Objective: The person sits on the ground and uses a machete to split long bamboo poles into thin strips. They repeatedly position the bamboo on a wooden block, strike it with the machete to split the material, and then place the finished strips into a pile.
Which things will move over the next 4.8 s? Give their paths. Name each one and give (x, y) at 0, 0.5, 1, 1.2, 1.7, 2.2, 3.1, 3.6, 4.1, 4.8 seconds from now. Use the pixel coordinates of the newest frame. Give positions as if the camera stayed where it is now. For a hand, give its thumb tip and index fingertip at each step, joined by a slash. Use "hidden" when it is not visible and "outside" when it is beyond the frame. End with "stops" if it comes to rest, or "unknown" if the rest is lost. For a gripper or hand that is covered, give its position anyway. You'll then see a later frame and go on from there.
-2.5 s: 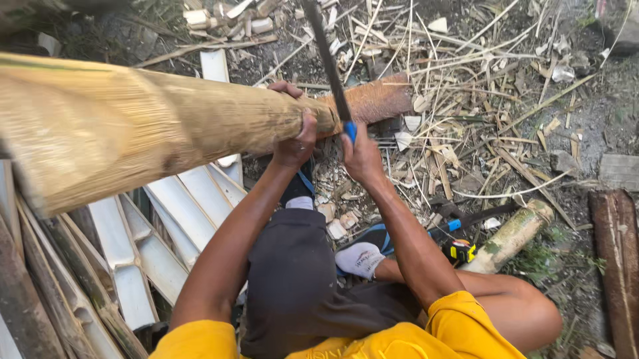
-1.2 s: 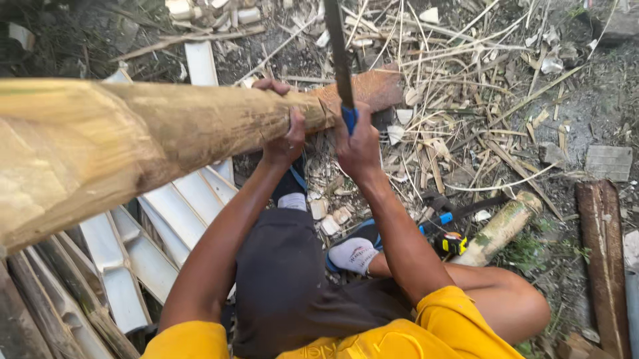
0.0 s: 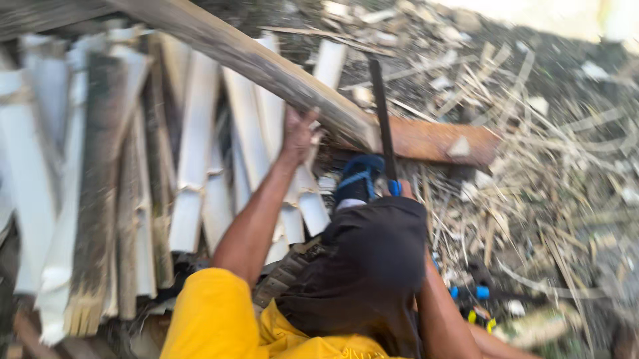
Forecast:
machete with blue handle: (384, 130) (354, 135) (340, 125) (358, 144) (376, 152) (373, 146) (426, 184) (430, 197) (505, 151) (461, 156)
tan split bamboo piece: (255, 62) (211, 84) outside outside hidden hidden hidden hidden hidden hidden
split bamboo slat with pale inside: (250, 140) (250, 140) (250, 140) (250, 140) (250, 140) (250, 140) (326, 65) (481, 103) (551, 145) (553, 164)
left hand: (318, 113)/(296, 92) (297, 129)/(281, 115) (259, 77)/(243, 69) (319, 136)/(309, 124) (325, 136)/(315, 113) (280, 125)/(250, 98) (319, 70)/(313, 17) (467, 75)/(445, 20) (522, 41)/(513, 35) (538, 41)/(561, 29)
right hand: (384, 205)/(393, 203) (375, 220)/(380, 217) (364, 194)/(368, 192) (374, 213)/(377, 212) (381, 208)/(382, 208) (374, 212)/(374, 213) (409, 220)/(409, 225) (407, 234)/(411, 236) (463, 230)/(477, 216) (449, 193)/(457, 187)

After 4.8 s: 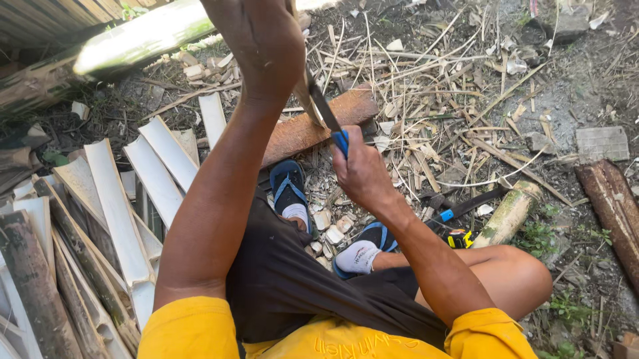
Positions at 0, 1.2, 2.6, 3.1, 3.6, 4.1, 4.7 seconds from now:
machete with blue handle: (324, 108) (322, 109) (320, 107) (339, 119) (301, 66) (273, 70) (271, 75)
split bamboo slat with pale inside: (302, 75) (292, 65) (273, 60) (248, 64) (241, 74) (240, 86) (241, 87)
left hand: outside outside (225, 0)/outside (172, 15)/outside (219, 63)/outside (248, 81)/(203, 22) (225, 73)/(167, 18)
right hand: (336, 142)/(342, 133) (334, 157)/(343, 146) (339, 149)/(350, 142) (347, 162)/(356, 158) (331, 154)/(338, 134) (301, 141)/(310, 126) (306, 141)/(315, 127)

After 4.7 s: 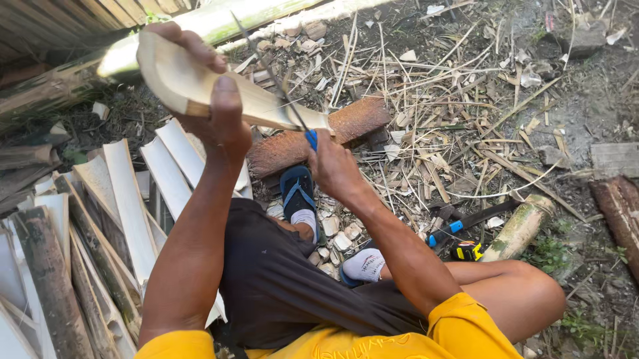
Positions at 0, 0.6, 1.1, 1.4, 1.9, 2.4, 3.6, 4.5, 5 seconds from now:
machete with blue handle: (275, 82) (289, 108) (304, 70) (316, 114) (322, 115) (346, 144) (328, 123) (341, 120) (341, 119)
split bamboo slat with pale inside: (245, 98) (237, 88) (261, 73) (266, 76) (259, 76) (230, 71) (258, 79) (255, 71) (260, 69)
left hand: (229, 83)/(174, 27) (223, 82)/(167, 21) (264, 36)/(230, 7) (272, 34)/(231, 13) (254, 48)/outside (192, 51)/(167, 9) (195, 49)/(228, 38) (173, 16)/(207, 10) (194, 20)/(216, 6)
right hand: (307, 148)/(316, 135) (313, 155)/(322, 142) (329, 143)/(335, 135) (331, 153)/(341, 146) (332, 149)/(342, 140) (353, 187)/(361, 180) (338, 162)/(342, 163) (350, 159)/(353, 168) (352, 160)/(355, 168)

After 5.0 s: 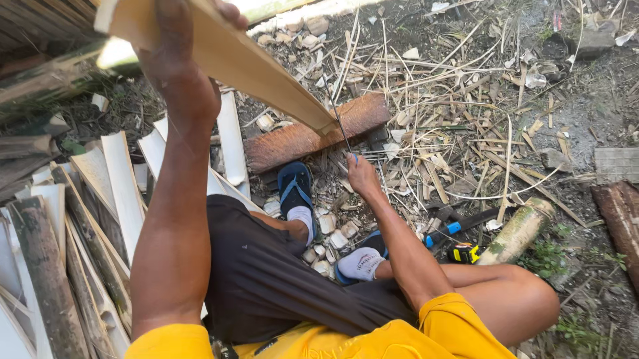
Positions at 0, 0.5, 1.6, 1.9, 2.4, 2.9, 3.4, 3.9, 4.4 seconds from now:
machete with blue handle: (337, 116) (317, 93) (333, 115) (346, 135) (314, 125) (304, 122) (318, 119) (327, 119) (315, 117)
split bamboo slat with pale inside: (240, 65) (244, 67) (214, 68) (223, 78) (235, 70) (235, 71) (234, 76) (240, 71) (241, 72)
left hand: (171, 18)/(195, 5) (180, 16)/(200, 2) (119, 25)/(131, 5) (126, 35)/(133, 13) (226, 56)/(100, 32) (211, 36)/(88, 37) (201, 40)/(87, 39) (199, 30)/(92, 15) (217, 50)/(129, 6)
right hand: (349, 156)/(353, 164) (334, 151)/(335, 157) (339, 151)/(344, 158) (347, 164)/(352, 172) (327, 163)/(330, 167) (305, 150)/(310, 152) (326, 147)/(332, 156) (341, 159)/(345, 168) (336, 162)/(340, 170)

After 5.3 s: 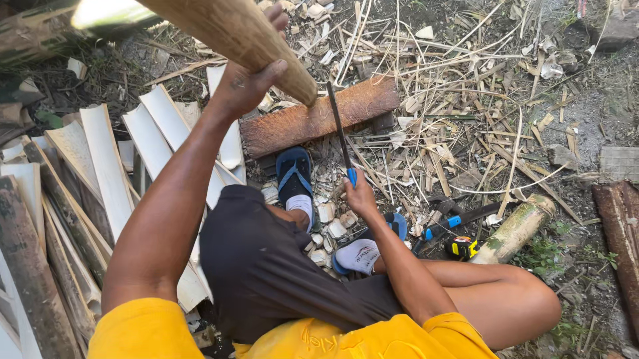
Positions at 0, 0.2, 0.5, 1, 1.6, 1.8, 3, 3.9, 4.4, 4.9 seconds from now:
machete with blue handle: (341, 135) (342, 129) (335, 88) (313, 81) (311, 84) (311, 64) (319, 66) (345, 147) (340, 151) (343, 162)
split bamboo slat with pale inside: (245, 40) (209, 45) (196, 66) (184, 89) (178, 86) (182, 96) (192, 102) (215, 171) (223, 79) (266, 57)
left hand: (281, 65)/(269, 9) (263, 59)/(244, 23) (279, 89)/(255, 59) (284, 102)/(264, 75) (288, 102)/(265, 76) (284, 102)/(262, 74) (283, 105)/(261, 82) (268, 164)/(259, 136) (247, 80)/(209, 25) (294, 46)/outside
right hand: (345, 180)/(351, 171) (351, 175)/(358, 166) (346, 146)/(351, 139) (331, 130)/(340, 128) (329, 133)/(339, 131) (332, 124)/(339, 121) (335, 136)/(345, 130) (349, 197)/(360, 189) (344, 200)/(354, 195) (346, 202)/(353, 198)

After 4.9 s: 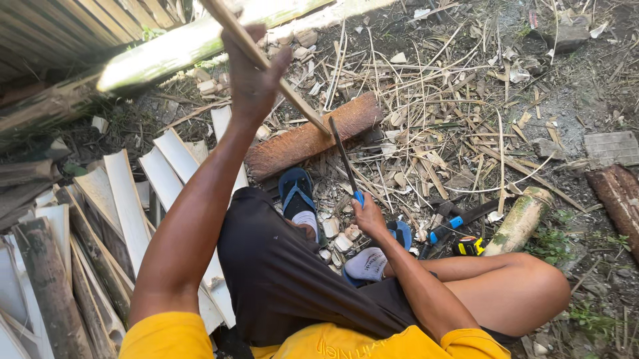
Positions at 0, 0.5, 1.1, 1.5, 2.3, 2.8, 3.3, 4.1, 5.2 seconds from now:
machete with blue handle: (345, 162) (284, 108) (309, 104) (330, 124) (300, 110) (321, 120) (332, 106) (335, 140) (323, 107)
split bamboo slat with pale inside: (265, 65) (241, 87) (240, 84) (239, 89) (245, 88) (242, 89) (235, 91) (227, 89) (232, 82)
left hand: (287, 53)/(243, 18) (225, 62)/(171, 11) (222, 75)/(168, 23) (230, 80)/(176, 28) (237, 93)/(203, 34) (227, 92)/(185, 35) (213, 91)/(158, 27) (207, 72)/(163, 17) (172, 55)/(229, 47)
right hand: (352, 198)/(358, 195) (312, 164)/(320, 147) (323, 161)/(330, 155) (335, 165)/(343, 158) (309, 144)/(319, 133) (323, 145)/(332, 142) (333, 148)/(342, 143) (345, 186)/(350, 180) (342, 161)/(342, 170)

